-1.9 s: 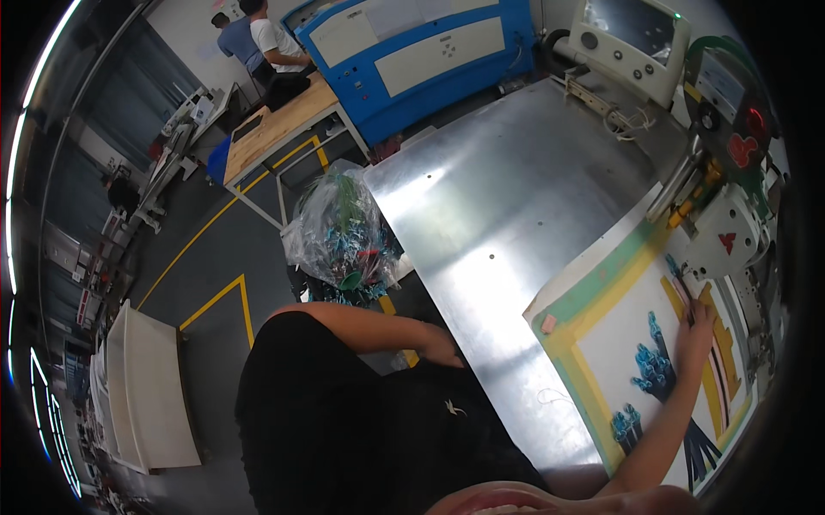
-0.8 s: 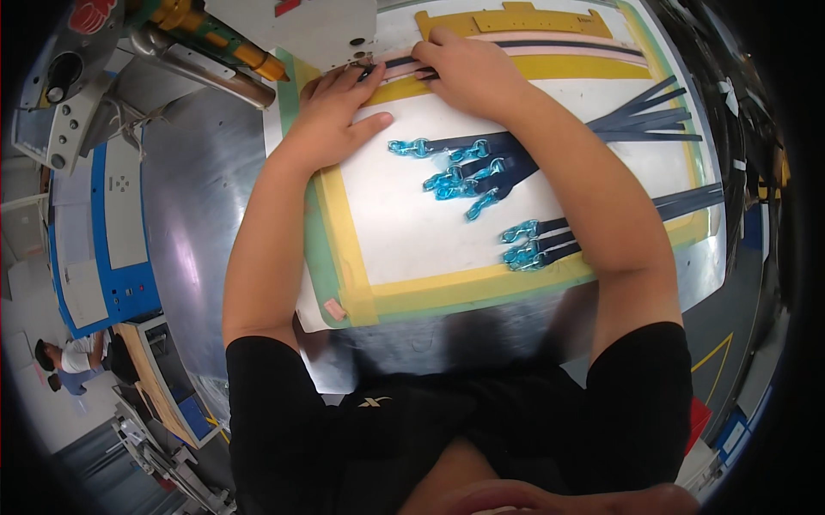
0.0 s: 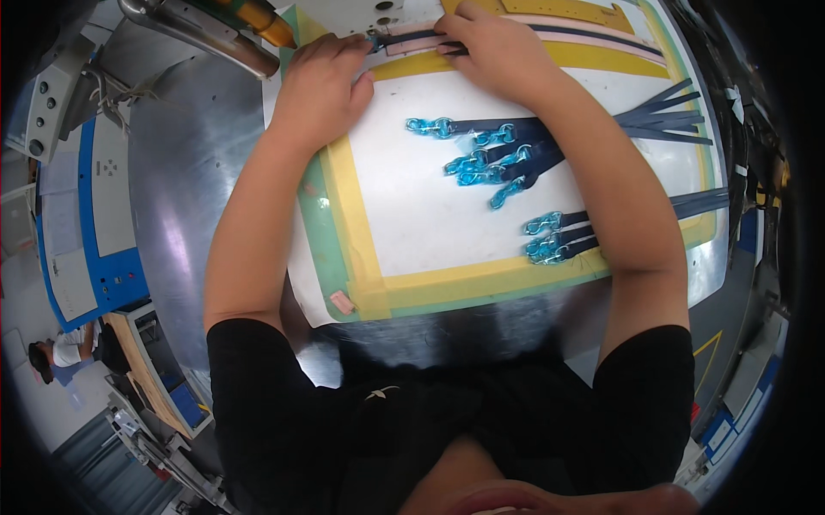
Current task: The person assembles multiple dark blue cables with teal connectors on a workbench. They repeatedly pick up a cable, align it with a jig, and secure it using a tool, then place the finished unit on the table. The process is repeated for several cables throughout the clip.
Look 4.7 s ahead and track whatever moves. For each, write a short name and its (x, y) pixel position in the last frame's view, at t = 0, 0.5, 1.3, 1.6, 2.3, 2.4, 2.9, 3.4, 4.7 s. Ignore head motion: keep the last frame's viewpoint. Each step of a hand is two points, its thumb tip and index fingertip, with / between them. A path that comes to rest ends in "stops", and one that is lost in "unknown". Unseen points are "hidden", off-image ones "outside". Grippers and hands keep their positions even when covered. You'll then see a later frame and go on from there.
dark blue strap with teal clasp: (536, 27) (535, 27) (525, 27) (524, 27) (525, 26) (540, 27) (559, 29) (530, 27) (512, 30)
small black thread snips: (452, 49) (456, 45) (417, 28) (428, 23) (448, 30) (465, 27) (468, 29) (436, 68) (438, 65)
left hand: (365, 76)/(366, 44) (376, 75)/(367, 44) (389, 74)/(384, 49) (393, 74)/(394, 45) (382, 70)/(389, 44) (382, 70)/(384, 42) (386, 70)/(383, 39) (382, 73)/(379, 40) (402, 77)/(384, 42)
right hand: (455, 47)/(444, 24) (456, 47)/(446, 28) (404, 41)/(411, 35) (416, 49)/(423, 46) (445, 50)/(446, 45) (464, 34)/(463, 29) (462, 31)/(462, 10) (427, 68)/(413, 40) (427, 62)/(419, 40)

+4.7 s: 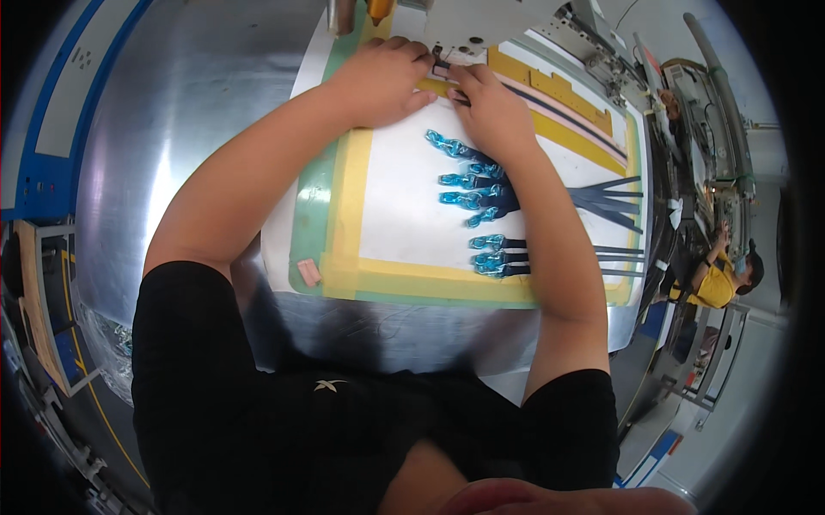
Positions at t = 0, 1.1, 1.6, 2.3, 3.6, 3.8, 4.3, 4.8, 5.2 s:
dark blue strap with teal clasp: (531, 99) (538, 103) (545, 104) (544, 102) (519, 84) (521, 84) (524, 86) (541, 93) (487, 68)
white template board with yellow and green tape: (470, 178) (477, 180) (496, 179) (503, 182) (496, 175) (494, 172) (496, 169) stops
small black thread snips: (459, 98) (469, 97) (494, 100) (497, 101) hidden hidden hidden hidden hidden
left hand: (427, 94)/(426, 59) (431, 98)/(424, 62) (431, 97)/(427, 60) (464, 113)/(447, 67) (515, 128)/(497, 79) (514, 124)/(499, 79) (527, 129)/(509, 84) (543, 132)/(528, 93) (548, 134)/(535, 95)
right hand: (454, 92)/(454, 72) (473, 99)/(466, 75) (512, 107)/(498, 86) (512, 106)/(502, 89) (559, 122)/(540, 101) (561, 123)/(542, 101) (585, 138)/(570, 115) (586, 135)/(569, 113) (603, 149)/(588, 126)

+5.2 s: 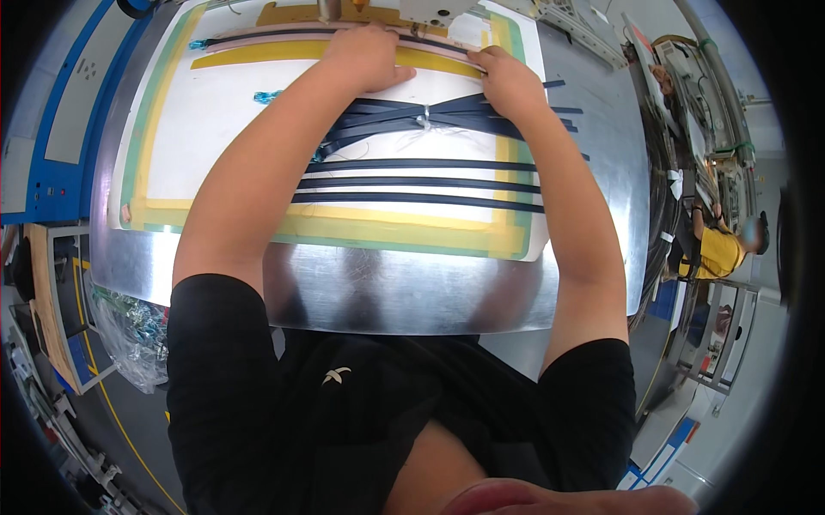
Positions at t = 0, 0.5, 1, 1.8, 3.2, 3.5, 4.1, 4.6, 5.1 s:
dark blue strap with teal clasp: (330, 31) (337, 31) (335, 31) (326, 32) (264, 140) (261, 148) (255, 157) (251, 168) (339, 166)
white template board with yellow and green tape: (342, 113) (331, 120) (316, 122) stops
small black thread snips: hidden hidden hidden (461, 77) (437, 67) (421, 58) (430, 68) (395, 78) (560, 147)
left hand: (409, 71)/(395, 40) (429, 80)/(414, 42) (432, 86)/(421, 44) (210, 43)/(193, 43) (130, 247)/(134, 273) (131, 256)/(135, 280) (131, 260)/(135, 287) (136, 261)/(141, 286) (186, 204)/(183, 206)
right hand: (494, 75)/(473, 56) (482, 71)/(461, 53) (473, 77)/(451, 57) (474, 81)/(453, 61) (443, 75)/(444, 58) (429, 66)/(428, 53) (432, 72)/(431, 57) (384, 86)/(381, 64) (539, 158)/(539, 141)

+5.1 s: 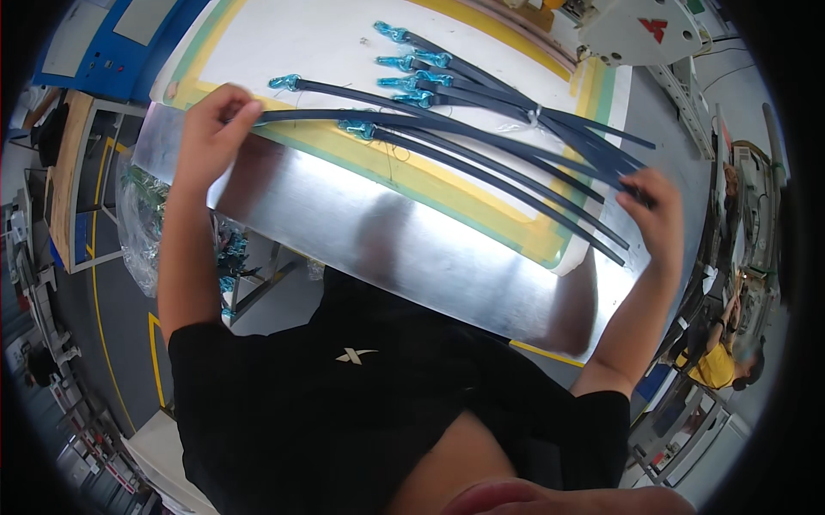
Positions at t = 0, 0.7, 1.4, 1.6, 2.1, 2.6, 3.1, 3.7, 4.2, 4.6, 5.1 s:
dark blue strap with teal clasp: (441, 125) (511, 181) hidden hidden hidden hidden hidden hidden hidden hidden hidden
loose bunch of blue straps with teal clasps: (462, 152) (496, 164) (480, 151) (474, 151) (441, 138) (361, 121) (361, 126) (363, 125) (345, 123) (375, 137) (381, 143)
tied bundle of blue straps with teal clasps: (505, 103) (505, 103) (505, 103) (505, 103) (505, 103) (505, 103) (505, 103) (505, 103) (505, 103) (505, 103) (488, 96)
white template board with yellow and green tape: (419, 77) (419, 77) (419, 77) (419, 77) (419, 77) (419, 77) (419, 77) (419, 77) (419, 77) (401, 75) (411, 77)
small black thread snips: (639, 194) (618, 265) (614, 241) (607, 229) (581, 212) (551, 202) (521, 209) (523, 209) (499, 203) (521, 186) (507, 103)
left hand: (255, 107)/(251, 108) (334, 128)/(344, 80) (310, 115)/(314, 86) (341, 131)/(352, 89) (460, 172)/(482, 128) (465, 176)/(479, 144) (463, 185)/(469, 160) (467, 184)/(476, 164) (448, 181)/(461, 158) (349, 139)/(364, 106) (271, 118)/(294, 73)
right hand: (618, 197)/(623, 181) (627, 244)/(619, 227) (601, 237)/(608, 218) (594, 233)/(597, 222) (566, 211)/(566, 202) (547, 210)/(553, 201) (520, 209)/(521, 196) (516, 212)/(526, 205) (492, 202)/(498, 183) (505, 191)/(515, 168) (485, 110)/(501, 90)

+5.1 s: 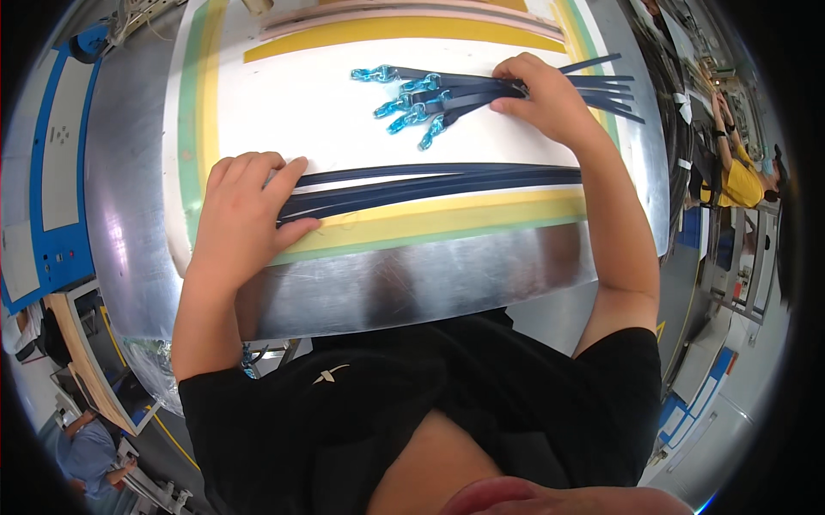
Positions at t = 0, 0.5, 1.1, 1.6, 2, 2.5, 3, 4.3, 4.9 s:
dark blue strap with teal clasp: hidden hidden (468, 89) (421, 6) outside outside (555, 53) (526, 32) (521, 28)
loose bunch of blue straps with teal clasps: (419, 183) (532, 183) stops
tied bundle of blue straps with teal clasps: (492, 89) (489, 90) (495, 100) (523, 96) stops
white template board with yellow and green tape: (406, 103) (482, 119) stops
small black thread snips: (513, 88) (493, 88) (482, 91) (502, 58) (659, 58) (556, 36) (469, 37) (440, 18) (438, 24)
left hand: (304, 223)/(303, 164) (396, 190)/(396, 137) (450, 108)/(444, 79) outside (168, 4)/outside (88, 39)/(111, 10) (429, 38)/(428, 31) (377, 22)/(386, 6) (376, 29)/(394, 14)
right hand: (498, 104)/(500, 78) (484, 102)/(484, 80) (490, 91)/(485, 81) (481, 61)/(475, 42) (623, 68)/(615, 40) (600, 32)/(594, 16) (461, 44)/(456, 22) (438, 21)/(429, 10) (445, 17)/(420, 12)

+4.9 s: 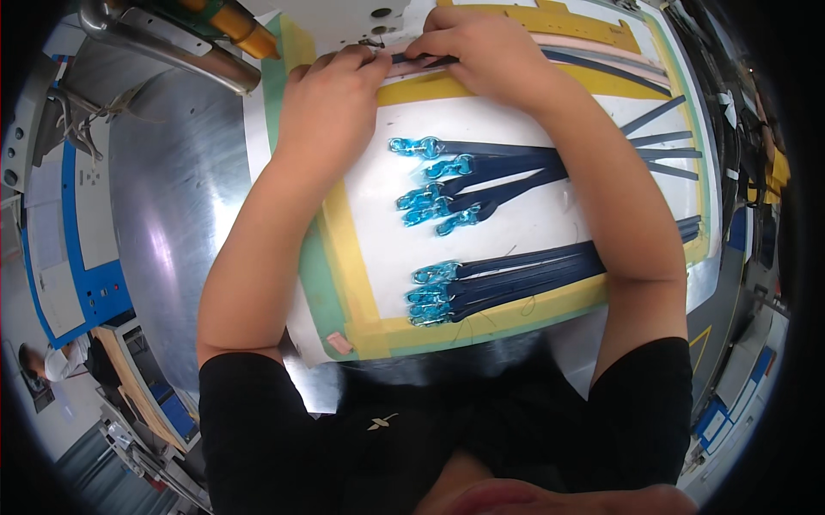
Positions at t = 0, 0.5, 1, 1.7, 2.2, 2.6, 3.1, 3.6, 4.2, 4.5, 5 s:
dark blue strap with teal clasp: (547, 54) (545, 53) (512, 47) (530, 48) (544, 47) (514, 47) (535, 49) stops
small black thread snips: (440, 61) (418, 71) (535, 64) hidden hidden hidden (436, 75) (430, 79) (422, 71) stops
left hand: (362, 83)/(382, 57) (370, 93)/(383, 62) (368, 89)/(383, 58) (361, 90)/(374, 55) (369, 88)/(379, 57) (372, 93)/(385, 58) (380, 93)/(389, 52) (373, 92)/(376, 73) (368, 95)/(358, 77) (383, 99)/(370, 56) (387, 98)/(368, 58)
right hand: (447, 51)/(415, 47) (441, 59)/(410, 55) (561, 61)/(533, 48) (668, 90)/(650, 69) (677, 86)/(665, 67) (633, 77)/(620, 60) (455, 71)/(435, 60) (448, 74)/(426, 60) (445, 69)/(427, 57) stops

